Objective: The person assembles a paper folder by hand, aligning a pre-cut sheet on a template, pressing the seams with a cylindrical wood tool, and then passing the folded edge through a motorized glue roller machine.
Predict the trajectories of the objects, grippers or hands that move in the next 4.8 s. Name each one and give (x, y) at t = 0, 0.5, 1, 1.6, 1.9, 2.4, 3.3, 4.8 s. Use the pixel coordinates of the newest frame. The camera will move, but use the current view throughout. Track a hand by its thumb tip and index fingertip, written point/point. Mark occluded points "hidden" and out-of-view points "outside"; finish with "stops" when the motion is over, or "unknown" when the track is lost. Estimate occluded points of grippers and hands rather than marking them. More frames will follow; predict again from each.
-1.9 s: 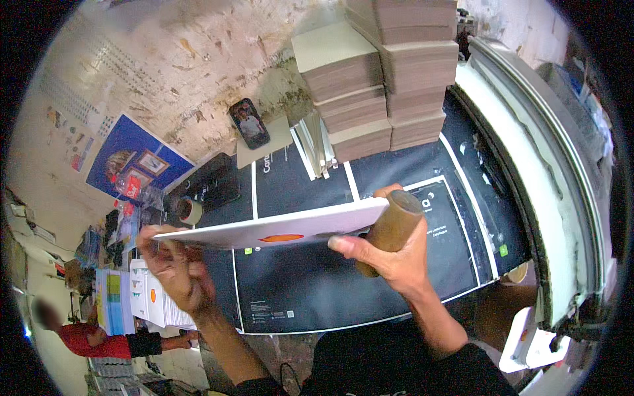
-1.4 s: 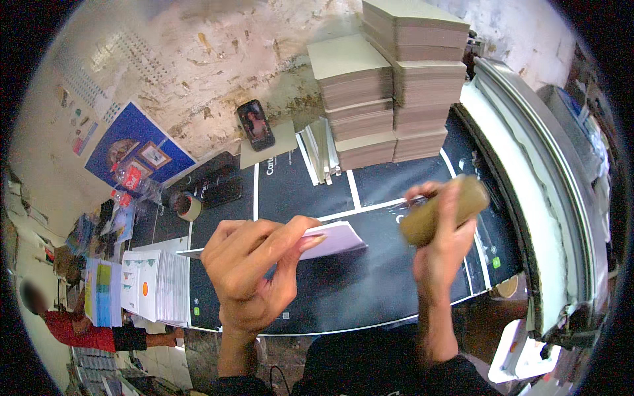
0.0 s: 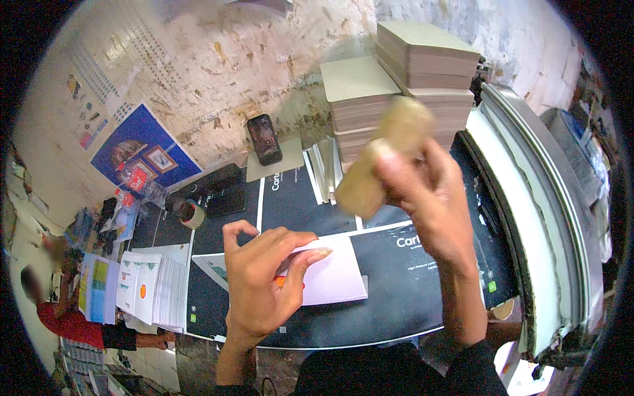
white printed folder cover with grey board lining: (308, 272) (291, 276) (250, 264) (321, 278) (322, 277) (320, 279) (307, 281) (290, 288)
brown wooden cylinder tool: (383, 158) (400, 204) (406, 215) (423, 237) (412, 271) (386, 281) (360, 322) (446, 257)
left hand: (313, 251)/(313, 244) (293, 250)/(288, 244) (224, 259)/(218, 257) (379, 304)/(381, 287) (376, 309)/(379, 275) (378, 308)/(380, 274) (363, 254)/(338, 233) (228, 288)/(231, 288)
right hand: (378, 164)/(373, 142) (384, 214)/(383, 193) (395, 225)/(407, 205) (421, 239)/(430, 220) (437, 232)/(426, 256) (388, 248)/(390, 289) (352, 295)/(365, 328) (351, 275)/(356, 274)

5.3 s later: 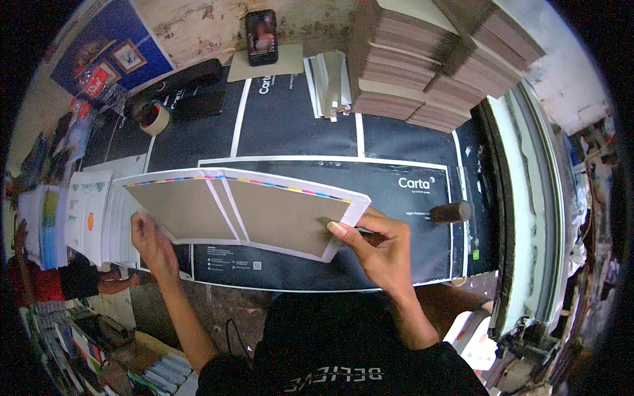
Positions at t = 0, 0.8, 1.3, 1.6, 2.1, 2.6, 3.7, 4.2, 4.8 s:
white printed folder cover with grey board lining: (233, 212) (253, 191) (251, 186) (228, 176) (205, 173) (185, 170) (81, 200) (92, 209) (107, 196)
left hand: (148, 214)/(151, 208) (232, 219)/(220, 199) (224, 216)/(211, 196) (200, 214)/(191, 195) (179, 233)/(160, 212) (179, 260)/(157, 234) (76, 248)/(73, 237) (86, 246)/(83, 240) (104, 217)/(97, 227)
right hand: (336, 229)/(332, 218) (321, 257)/(304, 235) (338, 238)/(336, 220) (339, 230)/(339, 217) (347, 201)/(337, 187) (292, 205)/(293, 202) (281, 235)/(284, 233) stops

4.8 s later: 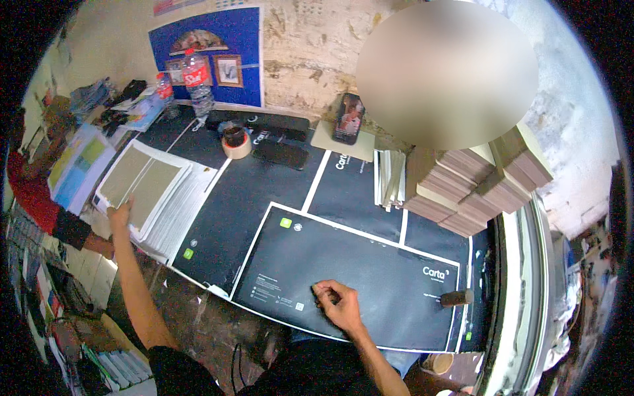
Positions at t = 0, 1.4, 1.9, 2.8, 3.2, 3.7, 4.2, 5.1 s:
black smartphone: (348, 119) (348, 119) (348, 119) (348, 119) (348, 119) (344, 115) (338, 146) (341, 147)
left hand: (130, 199)/(117, 204) (364, 241)/(372, 228) (352, 233)/(361, 226) (371, 237)/(368, 226) (354, 154)/(325, 134) (344, 137)/(328, 114) (314, 154)/(329, 131) (315, 155)/(324, 123)
right hand: (317, 291)/(316, 289) (389, 326)/(387, 322) (407, 364)/(404, 370) (389, 344)/(391, 346) (381, 291)/(386, 287) (384, 290)/(388, 290) stops

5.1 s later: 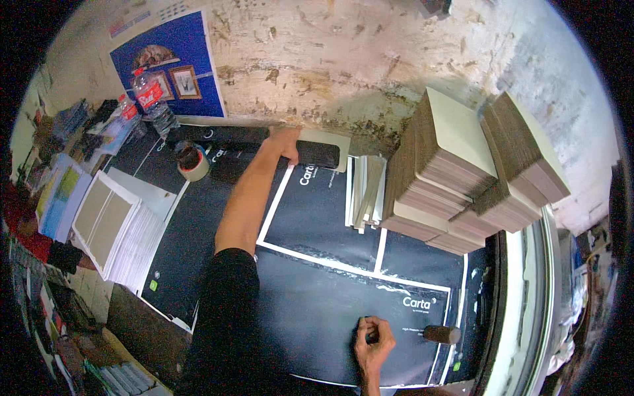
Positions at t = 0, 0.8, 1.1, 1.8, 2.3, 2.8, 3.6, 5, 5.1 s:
brown wooden cylinder tool: (441, 335) (441, 335) (441, 335) (441, 335) (440, 319) (424, 235) (439, 252) stops
left hand: (285, 166)/(295, 128) (281, 161)/(295, 131) (279, 162)/(293, 134) (324, 164)/(328, 142) (426, 326)/(434, 307) (417, 246)/(412, 221) (404, 257)/(402, 236) stops
right hand: (362, 320)/(365, 321) (360, 322)/(364, 321) (358, 323)/(362, 321) (348, 321)/(352, 316) outside outside outside outside outside

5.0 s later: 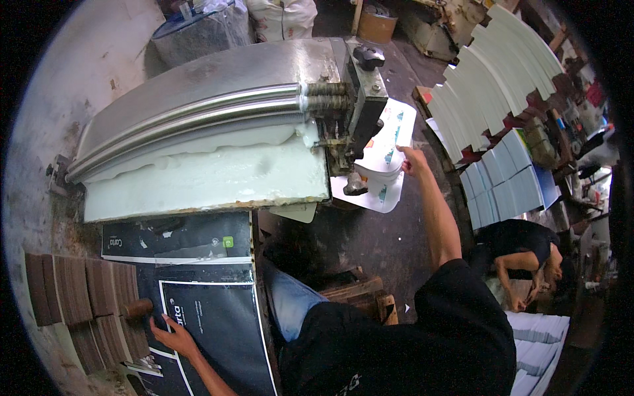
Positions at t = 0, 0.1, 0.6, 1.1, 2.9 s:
bundle of white printed paper sheets: (384, 141) (384, 142) (392, 118) (488, 48) outside
left hand: (162, 316)/(150, 318) (162, 316)/(150, 318) (164, 313)/(151, 316) (161, 320)/(156, 329) outside
right hand: (396, 145)/(402, 153) (392, 148)/(400, 154) (412, 121)/(423, 124) (537, 64)/(547, 68) (151, 358)/(147, 345)

